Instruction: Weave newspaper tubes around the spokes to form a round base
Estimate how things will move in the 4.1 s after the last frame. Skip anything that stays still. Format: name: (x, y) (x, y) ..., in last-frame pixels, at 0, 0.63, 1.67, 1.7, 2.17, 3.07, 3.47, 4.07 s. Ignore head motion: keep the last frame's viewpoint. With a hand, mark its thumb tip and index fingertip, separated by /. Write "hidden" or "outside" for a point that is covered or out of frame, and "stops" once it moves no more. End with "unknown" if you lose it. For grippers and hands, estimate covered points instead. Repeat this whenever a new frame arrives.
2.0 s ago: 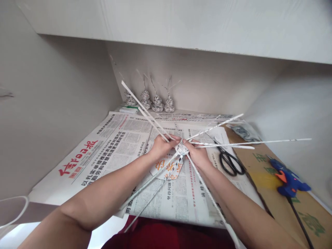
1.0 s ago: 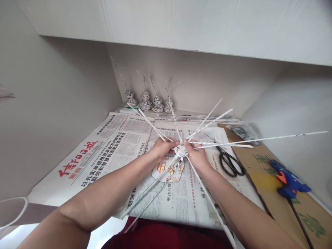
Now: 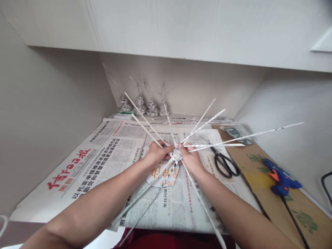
woven newspaper-tube base with spokes: (176, 154) (178, 154) (186, 150) (185, 150) (183, 154) (179, 159) stops
left hand: (175, 147)/(173, 149) (177, 145)/(172, 149) (184, 153)/(200, 158) (184, 154)/(200, 158) (176, 160)/(180, 162) (179, 150)/(174, 150) stops

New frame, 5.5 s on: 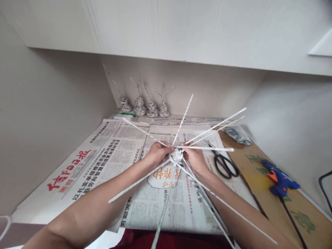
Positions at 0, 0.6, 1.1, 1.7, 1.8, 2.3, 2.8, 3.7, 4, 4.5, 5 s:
woven newspaper-tube base with spokes: (177, 156) (176, 155) (176, 155) (177, 155) (177, 157) (177, 157) (176, 156) (171, 152) (169, 148) (171, 148) (175, 155)
left hand: (176, 148)/(172, 148) (176, 148)/(172, 147) (177, 147)/(172, 147) (178, 149)/(173, 147) (178, 150)/(173, 148) (178, 153)/(174, 149) (177, 152)/(174, 148) (172, 146)/(169, 145) (168, 142)/(165, 142) (170, 143)/(168, 143) (176, 147)/(172, 147)
right hand: (181, 144)/(183, 146) (178, 147)/(177, 145) (178, 146)/(179, 148) (178, 147)/(178, 149) (178, 147)/(178, 149) (178, 147)/(179, 148) (180, 147)/(177, 144) (178, 147)/(180, 145) (176, 151)/(172, 149) (176, 149)/(173, 147) (175, 148)/(175, 147)

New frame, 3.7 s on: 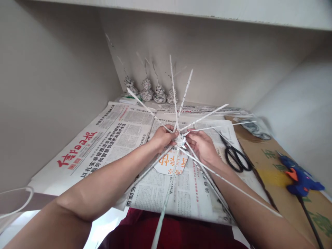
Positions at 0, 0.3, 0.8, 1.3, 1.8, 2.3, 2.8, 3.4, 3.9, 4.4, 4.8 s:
woven newspaper-tube base with spokes: (179, 140) (177, 136) (180, 136) (183, 143) stops
left hand: (181, 133)/(177, 133) (176, 129)/(173, 129) (178, 130)/(177, 130) (185, 135)/(180, 135) (186, 137)/(179, 133) (185, 136)/(180, 133) (184, 137)/(182, 135) (184, 136)/(180, 135) (186, 136)/(181, 135) (184, 134)/(178, 135) (185, 134)/(184, 132)
right hand: (188, 135)/(190, 133) (185, 139)/(181, 136) (186, 136)/(182, 135) (184, 136)/(184, 135) (185, 136)/(185, 136) (185, 135)/(186, 134) (186, 136)/(187, 134) (186, 136)/(188, 138) stops

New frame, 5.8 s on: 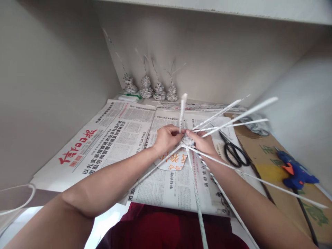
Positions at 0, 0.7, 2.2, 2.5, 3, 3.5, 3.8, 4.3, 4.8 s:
left hand: (184, 134)/(185, 132) (188, 135)/(182, 134) (186, 130)/(178, 131) (186, 131)/(179, 132) (187, 134)/(182, 132) (184, 133)/(180, 132) (187, 138)/(185, 131) (186, 137)/(183, 135) (187, 136)/(181, 135)

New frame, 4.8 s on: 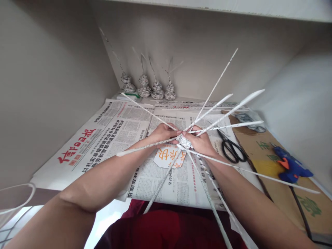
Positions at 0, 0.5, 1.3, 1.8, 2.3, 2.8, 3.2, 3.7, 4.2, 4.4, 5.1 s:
right hand: (183, 132)/(185, 134) (183, 132)/(183, 133) (184, 130)/(186, 130) (184, 129)/(185, 128) (184, 129)/(185, 134) (186, 124)/(185, 133) (185, 130)/(185, 130) (186, 129)/(186, 129) (184, 129)/(185, 129) stops

